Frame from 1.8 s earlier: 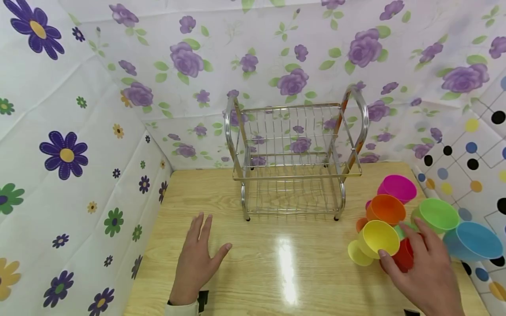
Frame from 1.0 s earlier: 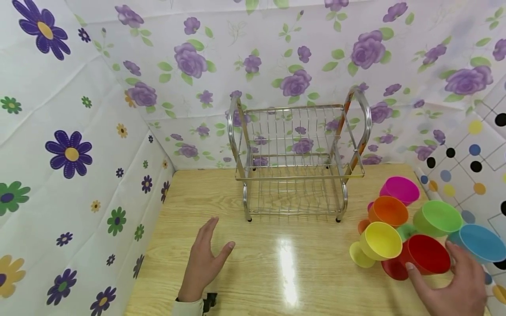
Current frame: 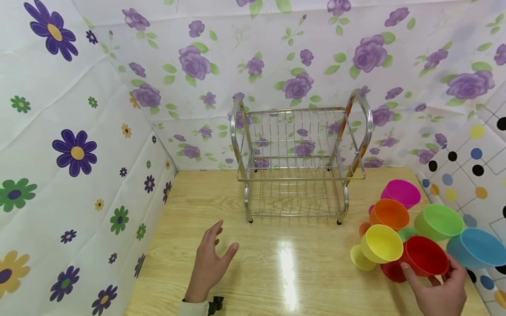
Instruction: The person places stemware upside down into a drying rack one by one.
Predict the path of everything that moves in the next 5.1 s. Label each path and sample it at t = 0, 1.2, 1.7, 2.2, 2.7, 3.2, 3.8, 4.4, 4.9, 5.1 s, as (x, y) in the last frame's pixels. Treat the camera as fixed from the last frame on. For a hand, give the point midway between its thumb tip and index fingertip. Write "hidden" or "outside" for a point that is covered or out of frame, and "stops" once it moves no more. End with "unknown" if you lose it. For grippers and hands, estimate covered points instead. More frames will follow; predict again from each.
red plastic goblet: (417, 260) (436, 270) (390, 259) (334, 254) (311, 255) (304, 257) (302, 254) (305, 242) (304, 238) (309, 242)
left hand: (229, 228) (235, 231) (245, 236) (251, 237) (267, 240) (285, 249) (283, 247) (279, 240) stops
right hand: (419, 251) (433, 251) (382, 243) (324, 248) (296, 252) (284, 255) (283, 255) (310, 247) (320, 239) (315, 239)

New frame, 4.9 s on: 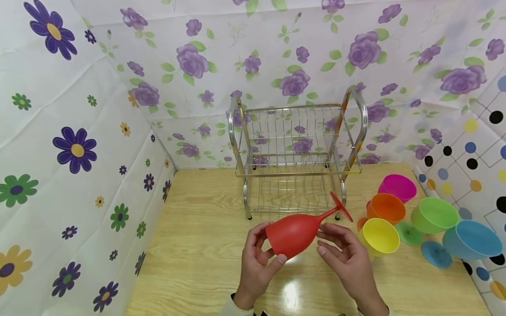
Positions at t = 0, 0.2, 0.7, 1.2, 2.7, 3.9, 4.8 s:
red plastic goblet: (301, 230) (305, 234) (307, 237) (307, 237) (299, 169) (259, 138) (259, 142)
left hand: (273, 235) (276, 237) (279, 241) (279, 241) (242, 207) (245, 192) (244, 193)
right hand: (317, 233) (312, 233) (309, 233) (309, 232) (297, 169) (257, 138) (262, 141)

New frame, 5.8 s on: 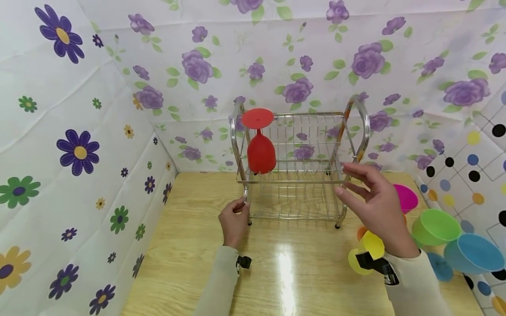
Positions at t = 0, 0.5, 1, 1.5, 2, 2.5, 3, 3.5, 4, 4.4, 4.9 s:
yellow plastic goblet: (372, 248) (372, 248) (372, 248) (372, 248) (376, 243) (381, 249) (374, 240) (351, 232) (324, 237) (308, 245) (309, 254)
left hand: (244, 199) (244, 199) (244, 200) (245, 200) (245, 200) (242, 200) (250, 211) (256, 224) (270, 231) (285, 238) (295, 247)
right hand: (334, 177) (376, 203) (381, 223) (380, 242) (376, 246) (376, 251) (362, 246) (345, 239) (326, 242) (308, 247) (299, 254)

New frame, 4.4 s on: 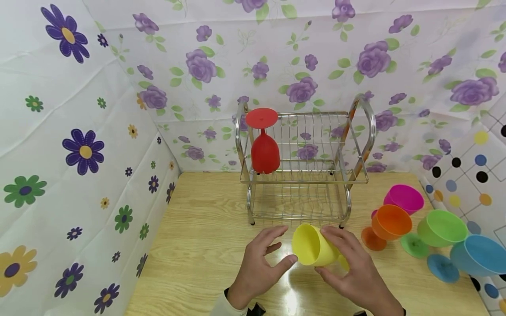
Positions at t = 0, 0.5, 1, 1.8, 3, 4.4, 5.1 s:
yellow plastic goblet: (319, 248) (315, 254) (316, 252) (317, 238) (325, 238) (336, 181) (319, 141)
left hand: (289, 238) (300, 247) (296, 245) (288, 236) (293, 240) (258, 214) (250, 204)
right hand: (313, 248) (303, 255) (301, 255) (332, 246) (325, 236) (336, 183) (317, 140)

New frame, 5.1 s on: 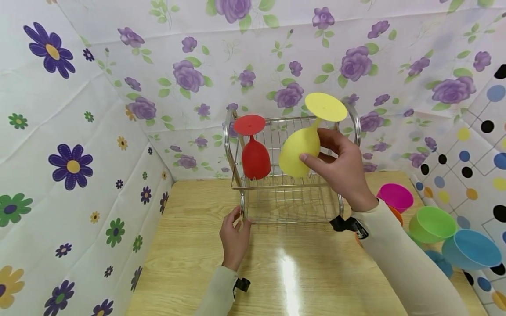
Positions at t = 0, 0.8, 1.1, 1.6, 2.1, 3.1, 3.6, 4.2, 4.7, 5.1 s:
yellow plastic goblet: (305, 145) (294, 147) (291, 150) stops
orange plastic goblet: (396, 216) (396, 216) (396, 216) (396, 216) (396, 216) (396, 216) (396, 216) (374, 229) stops
right hand: (303, 144) (290, 146) (288, 150) (289, 150) (302, 151) (358, 214) (377, 225) (378, 221) (374, 221) (371, 221)

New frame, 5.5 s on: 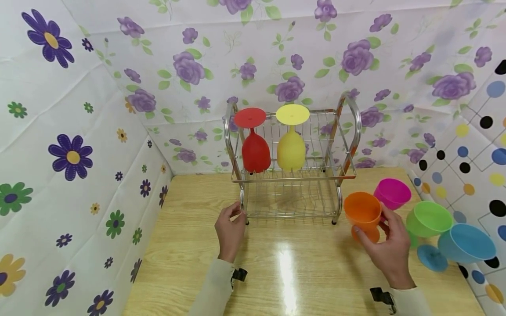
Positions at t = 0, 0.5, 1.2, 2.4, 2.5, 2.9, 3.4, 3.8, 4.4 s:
orange plastic goblet: (363, 216) (339, 225) (314, 250) (305, 237) (305, 236) (307, 227) (318, 233) (319, 234) (329, 210)
left hand: (242, 205) (263, 221) (293, 241) (283, 235) (282, 234) (280, 231) (286, 237) (288, 239) (274, 229)
right hand: (360, 215) (334, 223) (302, 247) (308, 247) (311, 245) (320, 240) (320, 233) (319, 234) (334, 215)

